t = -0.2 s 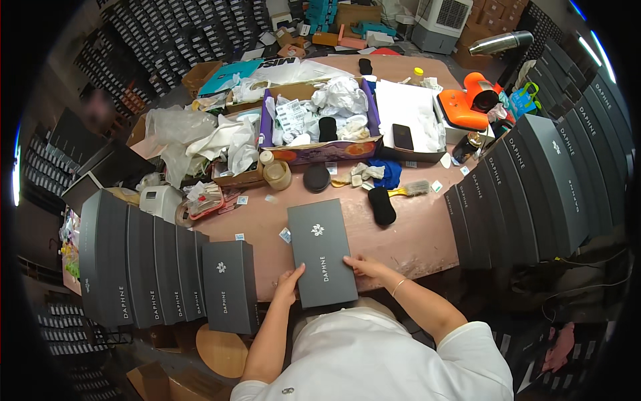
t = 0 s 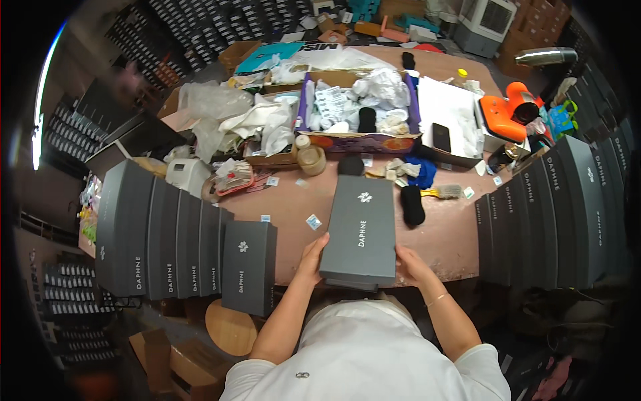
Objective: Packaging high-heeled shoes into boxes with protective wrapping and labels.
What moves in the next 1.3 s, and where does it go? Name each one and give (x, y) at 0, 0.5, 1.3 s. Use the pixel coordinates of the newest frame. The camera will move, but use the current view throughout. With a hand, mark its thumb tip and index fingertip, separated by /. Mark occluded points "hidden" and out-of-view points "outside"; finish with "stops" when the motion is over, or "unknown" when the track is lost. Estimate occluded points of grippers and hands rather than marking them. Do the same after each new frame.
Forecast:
dark gray DAPHNE shoebox lid: (362, 230) (237, 245) (241, 246)
white translucent foam wrapping sheet: hidden (356, 239) (309, 233)
left hand: (324, 235)/(332, 236) (261, 269)/(253, 257) (319, 240)/(313, 229)
right hand: (392, 246)/(381, 251) (363, 257)/(369, 232) (346, 248)/(349, 223)

